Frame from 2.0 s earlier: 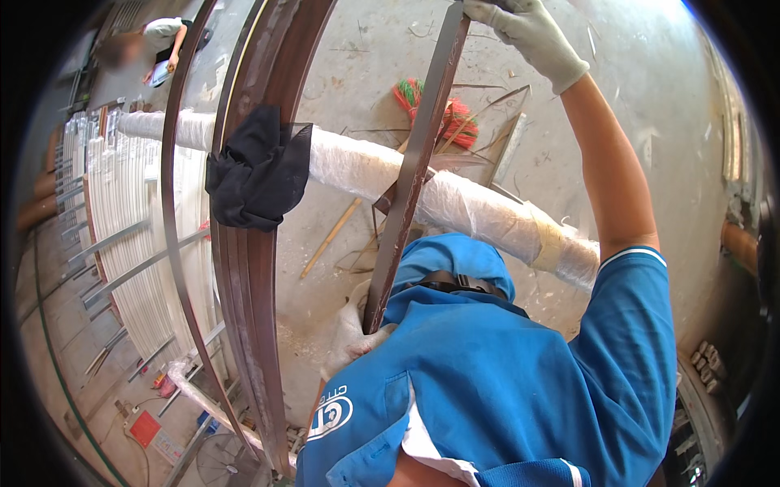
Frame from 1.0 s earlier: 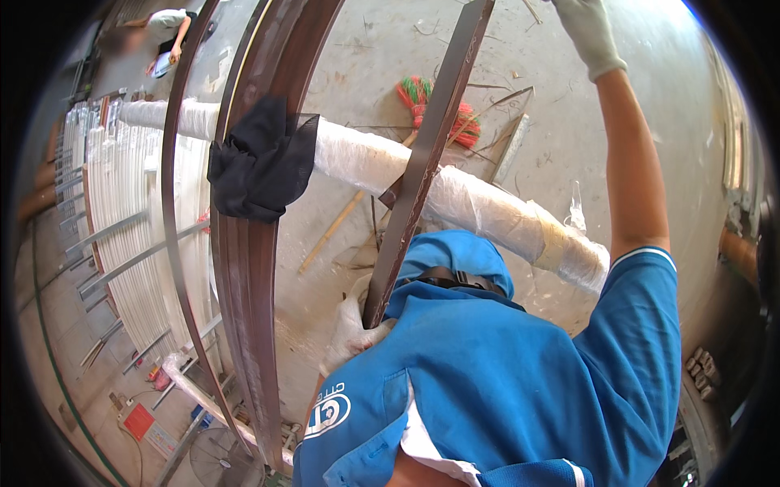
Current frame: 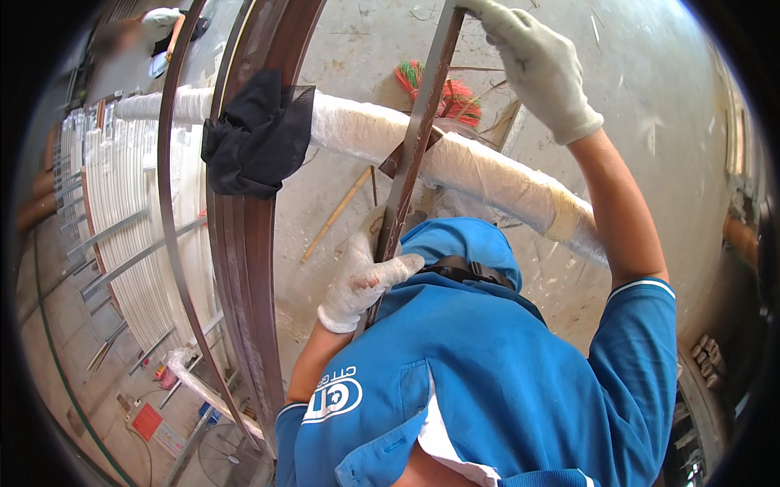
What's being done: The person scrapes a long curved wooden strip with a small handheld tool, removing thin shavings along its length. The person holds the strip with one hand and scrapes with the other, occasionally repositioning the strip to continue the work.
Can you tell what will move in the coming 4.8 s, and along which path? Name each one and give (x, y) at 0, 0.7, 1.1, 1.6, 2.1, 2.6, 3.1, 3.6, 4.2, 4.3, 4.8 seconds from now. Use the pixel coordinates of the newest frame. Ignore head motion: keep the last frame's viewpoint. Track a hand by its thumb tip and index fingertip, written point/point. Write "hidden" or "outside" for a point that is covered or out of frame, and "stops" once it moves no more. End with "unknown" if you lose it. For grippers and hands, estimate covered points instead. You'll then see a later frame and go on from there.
long brown wooden strip: (418, 134) (425, 125) (430, 121) (422, 141) (410, 149) (414, 159) stops
small dark scraper blade: hidden hidden (549, 56) (496, 62) (486, 44) (484, 43) (498, 44) (509, 43) stops
left hand: (419, 259)/(403, 208) (426, 253)/(407, 204) (427, 258)/(402, 209) (408, 294)/(384, 251) (401, 273)/(390, 226) (405, 277)/(389, 243) (405, 276)/(387, 233) (406, 272)/(385, 230) (407, 269)/(388, 234) (408, 271)/(391, 234) (401, 267)/(383, 234)
right hand: (484, 38)/(471, 13) (458, 174)/(425, 167) (547, 50)/(531, 39) (505, 60)/(490, 62) (435, 51)/(441, 72) (443, 47)/(443, 70) (465, 53)/(454, 57) (467, 52)/(456, 62) (474, 55)/(458, 59) (474, 55)/(464, 60) (474, 62)/(468, 65)

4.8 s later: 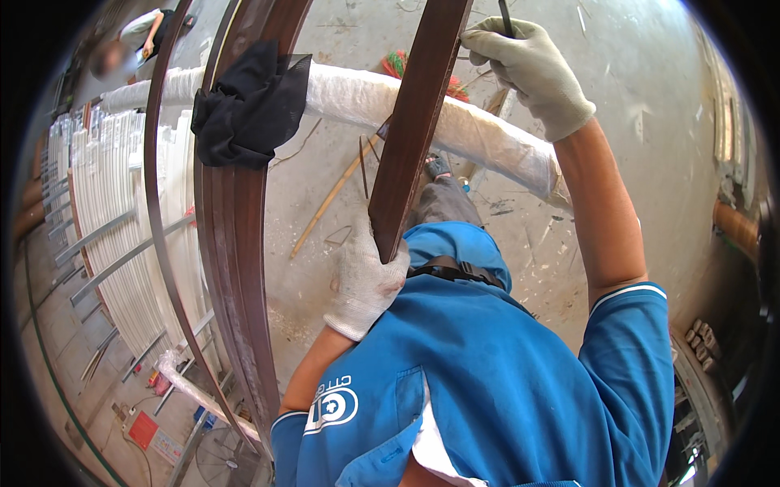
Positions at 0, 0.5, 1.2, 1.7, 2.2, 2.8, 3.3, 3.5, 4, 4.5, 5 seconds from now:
long brown wooden strip: (411, 131) (410, 133) (409, 136) (408, 135) (408, 137) (404, 138) (399, 141) (400, 140) (399, 143) (400, 163) (399, 170)
small dark scraper blade: (506, 19) (519, 47) (509, 43) (505, 27) (489, 41) (478, 46) (426, 101) (463, 108) (490, 18) (435, 26) hidden
left hand: (399, 246)/(379, 213) (404, 249)/(383, 209) (403, 246)/(376, 203) (405, 248)/(378, 201) (399, 247)/(382, 209) (406, 249)/(377, 207) (409, 246)/(386, 206) (410, 249)/(385, 210) (409, 251)/(390, 206) (387, 301)/(357, 248) (388, 307)/(367, 259)
right hand: (471, 39)/(464, 43) (482, 48)/(475, 52) (467, 50)/(464, 51) (466, 37)/(461, 34) (472, 45)/(470, 43) (467, 37)/(461, 10) (449, 97)/(436, 73) (449, 107)/(448, 85) (484, 14)/outside (473, 40)/(441, 15) (408, 269)/(372, 255)

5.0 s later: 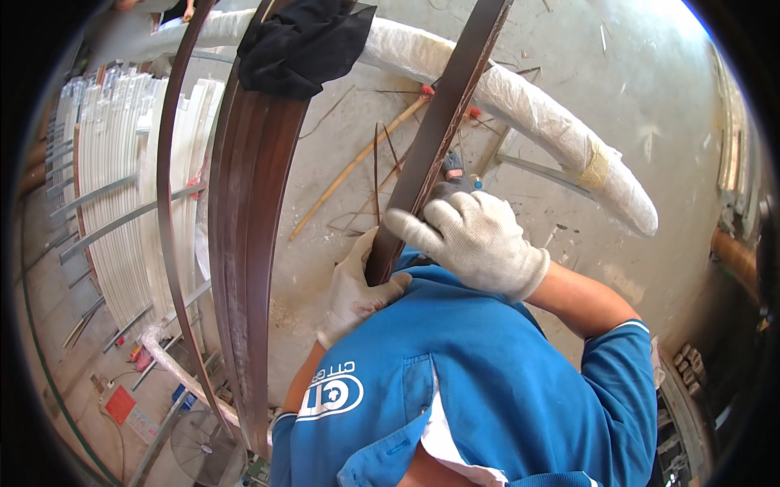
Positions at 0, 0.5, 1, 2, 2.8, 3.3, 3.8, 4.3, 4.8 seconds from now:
long brown wooden strip: (435, 136) (423, 156) (428, 159) (444, 140) (447, 128) (451, 120) stops
small dark scraper blade: hidden hidden hidden (571, 89) (559, 39) (549, 11) (550, 15) stops
left hand: (408, 276)/(389, 226) (388, 291)/(376, 249) (401, 278)/(417, 246) (412, 279)/(403, 239) (408, 291)/(394, 254) (413, 283)/(399, 242) (417, 283)/(401, 242) (412, 280)/(398, 239) (415, 275)/(399, 233)
right hand: (438, 234)/(404, 213) (521, 29)/outside (528, 75)/(509, 40) (575, 84)/(565, 68) (522, 2)/(518, 18) (522, 0)/(512, 15) (523, 7)/(514, 16) (526, 4)/(515, 18) (529, 0)/(516, 14)

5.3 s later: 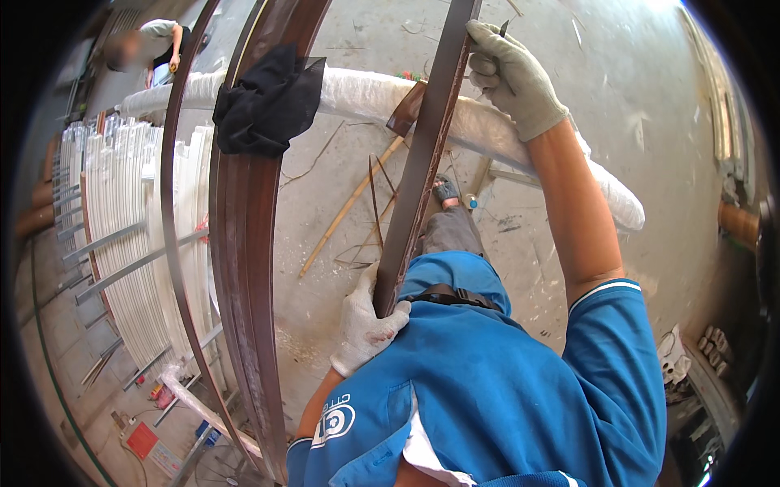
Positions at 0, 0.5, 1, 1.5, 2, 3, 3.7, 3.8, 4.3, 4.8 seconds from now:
small dark scraper blade: (503, 33) (516, 35) (505, 35) (506, 49) (507, 65) (483, 67) (483, 68) (480, 71) (486, 64) hidden
right hand: (476, 28)/(469, 36) (484, 27)/(474, 34) (487, 35)/(483, 42) (499, 37)/(496, 37) (485, 53)/(475, 34) (487, 58)/(465, 29) (483, 58)/(461, 31) (482, 62)/(459, 35) (477, 55)/(460, 25) (474, 33)/(477, 36)

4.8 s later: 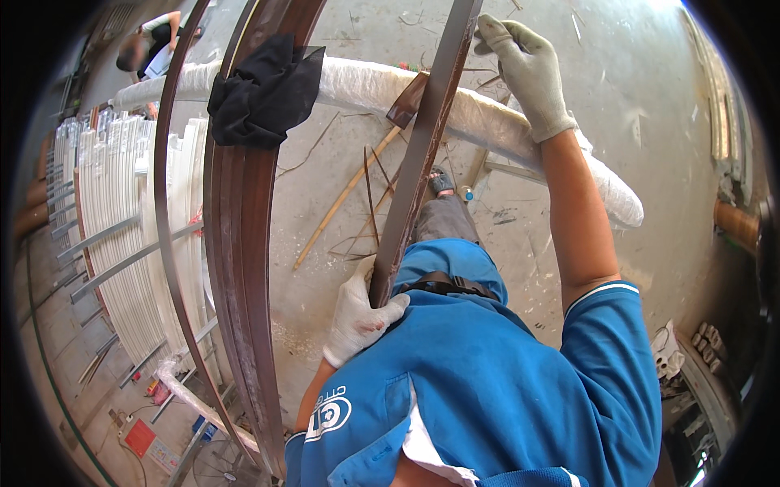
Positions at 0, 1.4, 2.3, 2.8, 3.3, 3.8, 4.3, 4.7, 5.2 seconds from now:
small dark scraper blade: hidden hidden (503, 46) (493, 27) (515, 39) (524, 41) (524, 35) stops
right hand: (476, 25)/(478, 27) outside/(452, 7) (461, 41)/(460, 36) (450, 14)/(457, 40) (471, 37)/(460, 36) (483, 42)/(474, 48) (486, 45)/(482, 54) (488, 42)/(479, 48) (485, 42)/(477, 48)

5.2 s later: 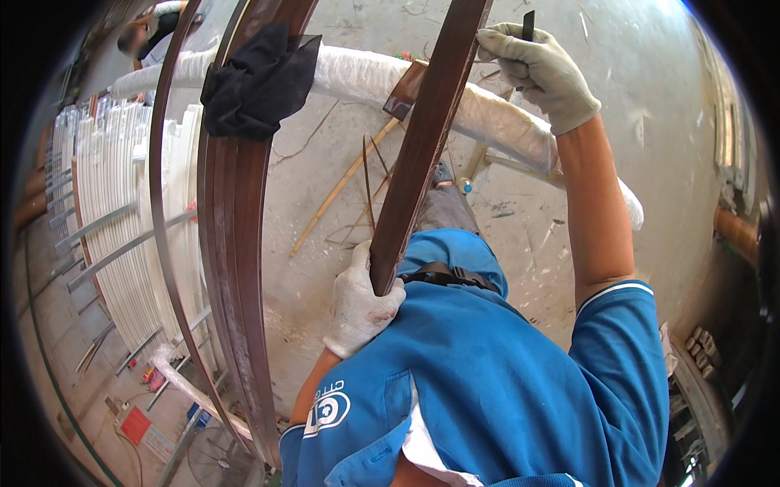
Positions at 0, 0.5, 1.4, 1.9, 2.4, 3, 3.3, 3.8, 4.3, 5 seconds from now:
small dark scraper blade: (528, 28) (528, 28) (530, 31) (533, 27) (536, 32) (526, 25) (516, 27) (499, 30) (509, 51) (537, 33)
right hand: (489, 35)/(481, 40) (489, 37)/(486, 46) (491, 34)/(481, 37) (491, 33)/(483, 36) (495, 34)/(483, 37) (488, 35)/(485, 38) (503, 19)/(502, 18) (508, 25)/(502, 13) (491, 34)/(489, 22) (499, 34)/(491, 32)

